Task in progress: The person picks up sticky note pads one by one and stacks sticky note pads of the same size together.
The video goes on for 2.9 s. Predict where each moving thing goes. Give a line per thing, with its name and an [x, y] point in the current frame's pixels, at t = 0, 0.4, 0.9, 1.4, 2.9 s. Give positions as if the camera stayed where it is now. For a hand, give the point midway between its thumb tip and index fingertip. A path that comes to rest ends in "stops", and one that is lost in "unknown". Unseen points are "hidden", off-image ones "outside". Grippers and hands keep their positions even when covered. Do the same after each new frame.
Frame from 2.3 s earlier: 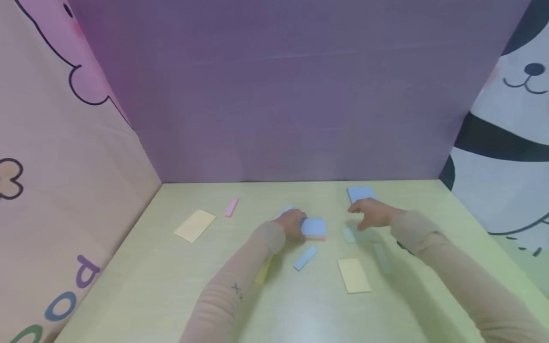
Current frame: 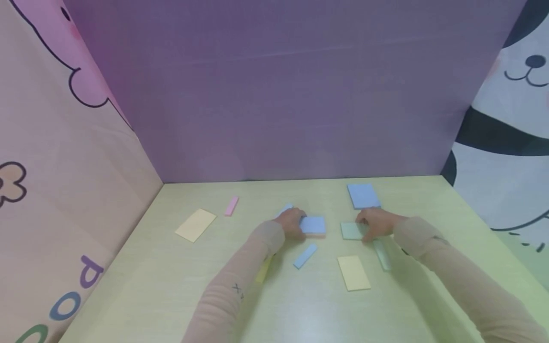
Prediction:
green rectangular sticky note pad: [353, 231] [354, 230] [351, 224] [348, 220] [333, 222]
right hand: [360, 232] [360, 232] [358, 225] [354, 221] [340, 222]

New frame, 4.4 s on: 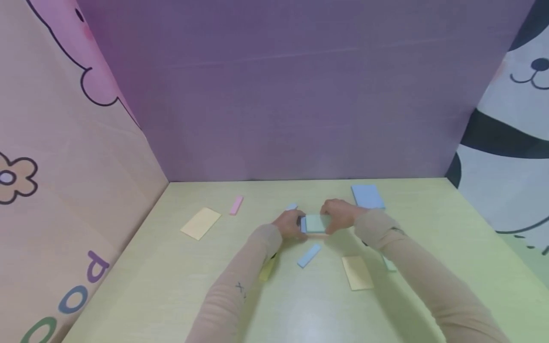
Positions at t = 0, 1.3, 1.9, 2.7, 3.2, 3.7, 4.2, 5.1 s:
right hand: [326, 224] [320, 225] [320, 226] [320, 226] [321, 215] [347, 253] [359, 269] [356, 263]

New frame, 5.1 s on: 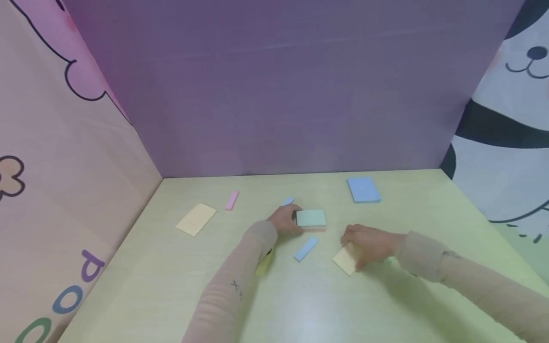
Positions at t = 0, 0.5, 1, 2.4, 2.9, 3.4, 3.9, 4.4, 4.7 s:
yellow rectangular sticky note pad: [350, 257] [349, 257] [342, 254] [340, 251] [337, 249] [334, 240] [329, 228] [321, 218] [318, 214]
right hand: [351, 256] [352, 258] [347, 255] [345, 254] [343, 250] [340, 241] [334, 229] [327, 220] [324, 215]

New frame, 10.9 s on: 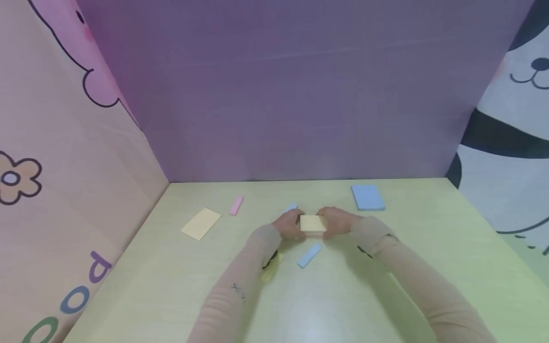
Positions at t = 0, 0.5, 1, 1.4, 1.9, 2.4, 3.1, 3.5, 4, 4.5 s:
left hand: [306, 226] [299, 242] [303, 265] [303, 264] [302, 255] [302, 252] [301, 247] [302, 247] [288, 243] [272, 269]
right hand: [321, 227] [326, 228] [317, 249] [316, 254] [321, 255] [324, 253] [327, 249] stops

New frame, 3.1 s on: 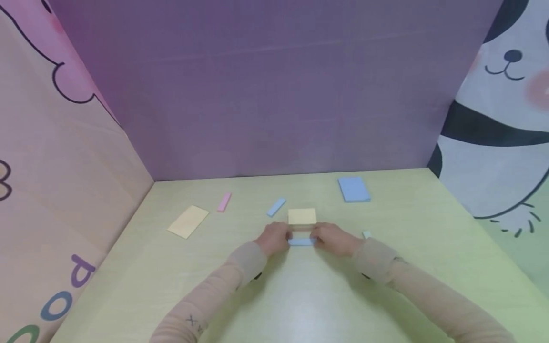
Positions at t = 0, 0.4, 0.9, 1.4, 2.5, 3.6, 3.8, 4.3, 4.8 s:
narrow yellow sticky note pad: [260, 264] [260, 264] [260, 264] [261, 260] [260, 248] [265, 251] [265, 252] [267, 252] [274, 247]
left hand: [290, 242] [290, 242] [276, 238] [260, 264] [258, 256] [260, 255] [261, 255] [264, 254] [271, 250]

